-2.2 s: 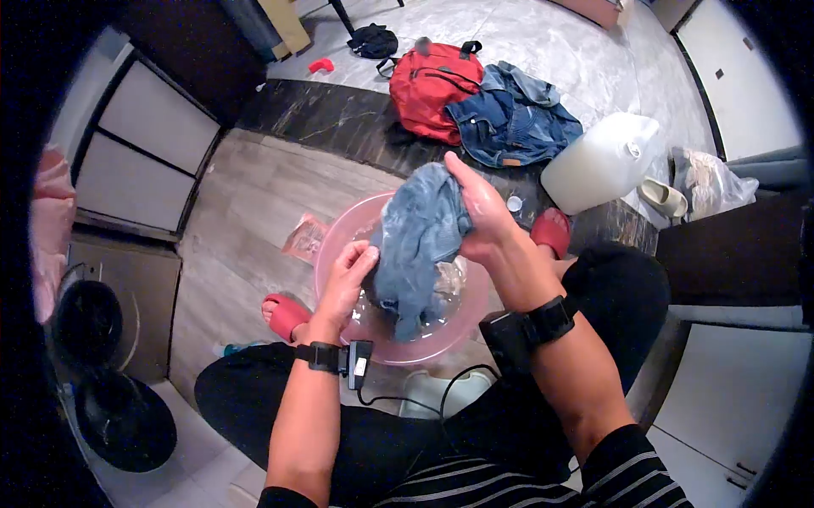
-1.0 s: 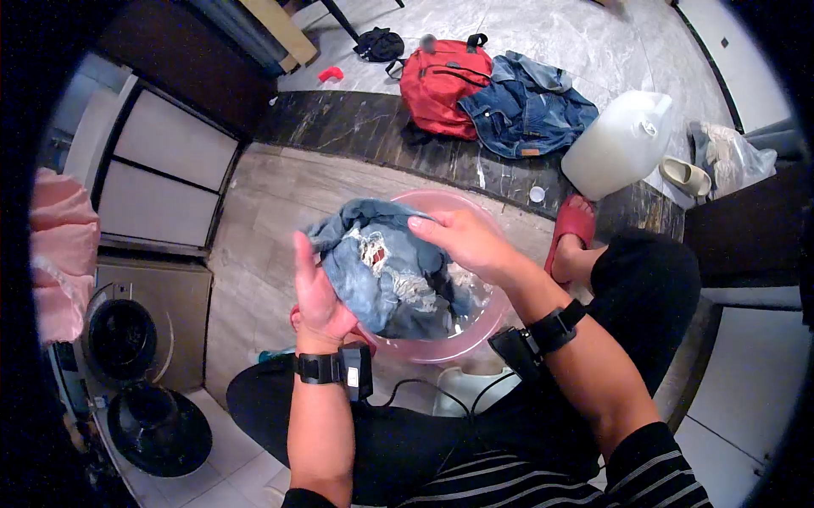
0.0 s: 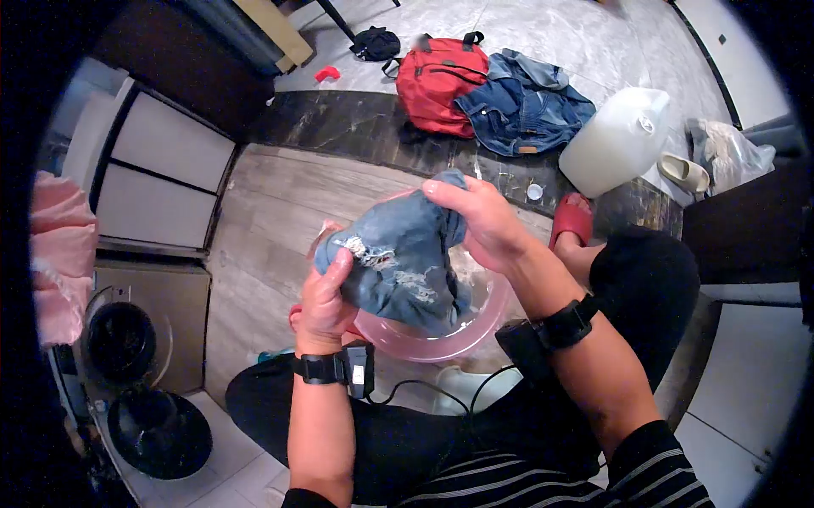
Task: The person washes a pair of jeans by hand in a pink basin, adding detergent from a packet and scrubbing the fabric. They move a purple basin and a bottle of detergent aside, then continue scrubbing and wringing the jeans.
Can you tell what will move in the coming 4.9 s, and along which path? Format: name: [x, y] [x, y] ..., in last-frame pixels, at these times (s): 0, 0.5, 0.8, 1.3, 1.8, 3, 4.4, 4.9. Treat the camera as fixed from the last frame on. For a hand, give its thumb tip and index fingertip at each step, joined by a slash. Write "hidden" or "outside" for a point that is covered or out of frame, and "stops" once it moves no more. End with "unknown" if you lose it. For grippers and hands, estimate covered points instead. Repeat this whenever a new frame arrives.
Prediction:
ripped light blue jeans: [401, 260] [403, 257] [400, 250] [393, 211] [367, 239] [396, 242] [361, 239] [373, 234]
left hand: [344, 250]/[352, 226] [358, 235]/[368, 220] [369, 231]/[376, 217] [345, 217]/[378, 221] [370, 224]/[386, 230] [383, 227]/[370, 208] [363, 223]/[373, 224] [378, 218]/[383, 217]
right hand: [427, 185]/[423, 193] [418, 190]/[423, 175] [413, 193]/[435, 169] [370, 247]/[376, 195] [389, 256]/[384, 221] [426, 191]/[427, 171] [368, 222]/[363, 189] [385, 210]/[381, 187]

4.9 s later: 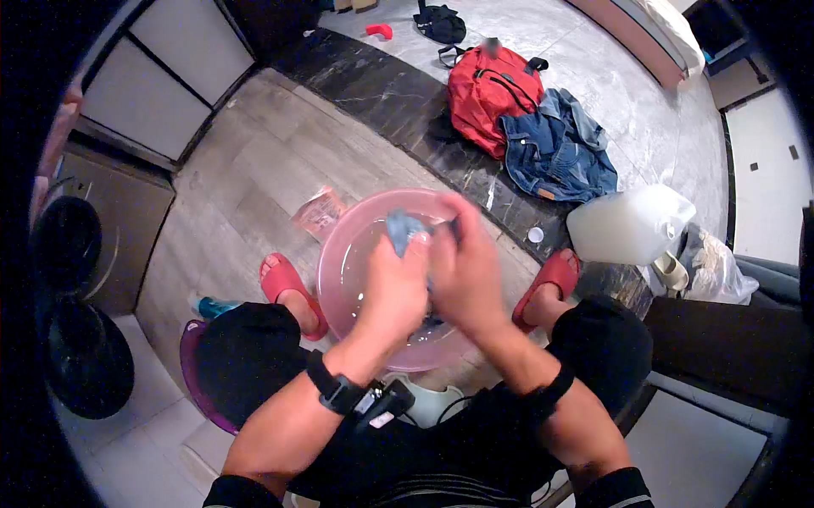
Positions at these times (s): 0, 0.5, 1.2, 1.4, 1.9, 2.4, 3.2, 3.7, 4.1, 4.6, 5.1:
ripped light blue jeans: [412, 248] [411, 246] [398, 244] [399, 237] [402, 242] [408, 250] [403, 243] [411, 247] [414, 256] [411, 250] [413, 247]
right hand: [440, 230]/[444, 202] [436, 239]/[436, 212] [418, 261]/[412, 237] [423, 261]/[421, 235] [428, 252]/[425, 228] [427, 246]/[430, 216] [424, 254]/[422, 227] [427, 242]/[433, 213] [419, 267]/[417, 239] stops

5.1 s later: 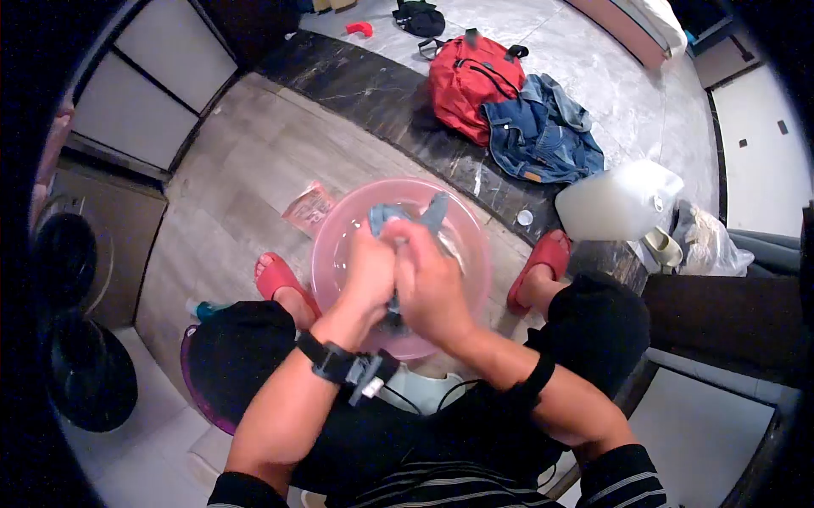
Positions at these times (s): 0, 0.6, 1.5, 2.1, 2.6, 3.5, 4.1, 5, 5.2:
ripped light blue jeans: [399, 229] [404, 252] [405, 250] [408, 256] [437, 242] [402, 239] [401, 236] [413, 254] [408, 241]
left hand: [396, 218]/[402, 220] [406, 231]/[413, 226] [398, 246]/[382, 202] [400, 278]/[404, 228] [434, 288]/[433, 263] [367, 204]/[403, 213] [376, 201]/[395, 210] [398, 217]/[408, 237] [394, 213]/[404, 235]
right hand: [401, 247]/[397, 217] [423, 231]/[419, 209] [456, 208]/[456, 182] [433, 222]/[421, 228] [464, 202]/[450, 196] [386, 278]/[397, 254] [388, 246]/[396, 237] [416, 219]/[426, 194] [408, 235]/[415, 208]

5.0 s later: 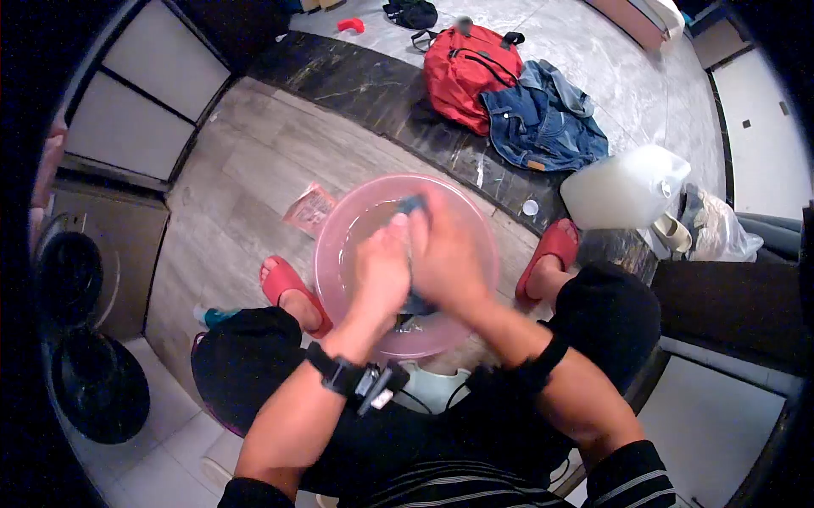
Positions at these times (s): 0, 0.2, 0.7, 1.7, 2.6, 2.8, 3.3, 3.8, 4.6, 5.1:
ripped light blue jeans: [412, 254] [406, 241] [407, 226] [416, 250] [412, 217] [408, 216] [405, 251] [418, 257] stops
left hand: [395, 216]/[408, 236] [391, 212]/[403, 233] [386, 204]/[391, 229] [390, 208]/[401, 228] [401, 219]/[412, 237] [395, 214]/[408, 233] [390, 210]/[411, 234] [401, 219]/[415, 241] [409, 218]/[412, 243] [403, 229]/[419, 247]
right hand: [413, 218]/[422, 191] [405, 235]/[411, 206] [397, 239]/[400, 217] [409, 224]/[413, 201] [402, 238]/[404, 218] [397, 242]/[396, 222] [408, 219]/[411, 201] [425, 207]/[430, 192] [432, 210]/[431, 201] [427, 196]/[431, 185]

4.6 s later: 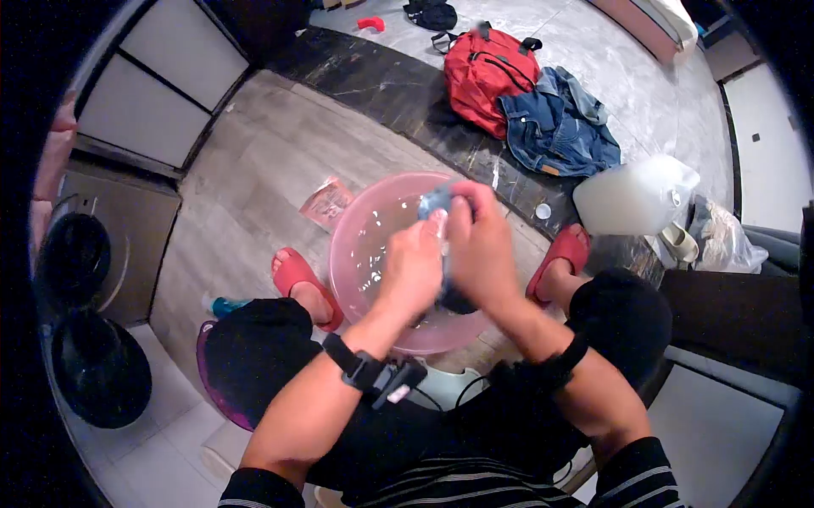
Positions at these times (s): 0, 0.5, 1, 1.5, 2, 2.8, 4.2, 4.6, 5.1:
ripped light blue jeans: [445, 254] [444, 249] [437, 255] [440, 244] [431, 243] [425, 248] [427, 257] [426, 249] [442, 250]
left hand: [435, 213]/[434, 237] [428, 223]/[441, 241] [424, 223]/[444, 232] [418, 207]/[444, 214] [410, 228]/[424, 214] [400, 235]/[412, 211] [401, 236]/[417, 213] [400, 222]/[412, 206] [422, 202]/[436, 216]
right hand: [457, 206]/[456, 197] [454, 192]/[458, 181] [442, 217]/[442, 205] [470, 179]/[466, 173] [490, 177]/[488, 172] [459, 245]/[465, 229] [481, 191]/[467, 202] [455, 231]/[446, 222] [462, 196]/[456, 206]

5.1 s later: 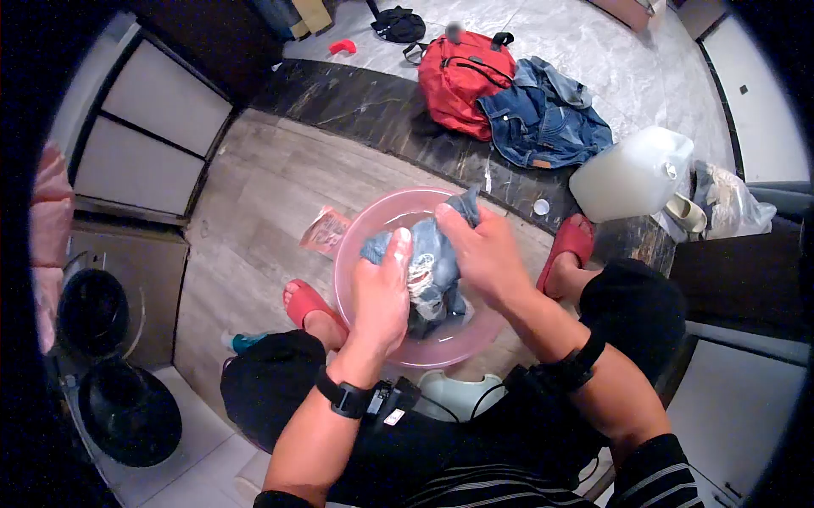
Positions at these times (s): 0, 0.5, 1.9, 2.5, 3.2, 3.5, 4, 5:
ripped light blue jeans: [426, 269] [431, 271] [410, 270] [407, 257] [415, 271] [417, 274] [422, 278] [417, 284]
left hand: [397, 227]/[415, 237] [399, 216]/[426, 234] [393, 219]/[419, 243] [361, 217]/[385, 210] [362, 232]/[380, 230] [365, 233]/[386, 232] [372, 241]/[387, 236] [368, 239]/[388, 238]
right hand: [438, 212]/[436, 222] [420, 209]/[429, 223] [402, 238]/[412, 247] [459, 198]/[436, 207] [469, 202]/[443, 221] [475, 201]/[449, 217] [465, 219]/[448, 219] [457, 228]/[447, 243]

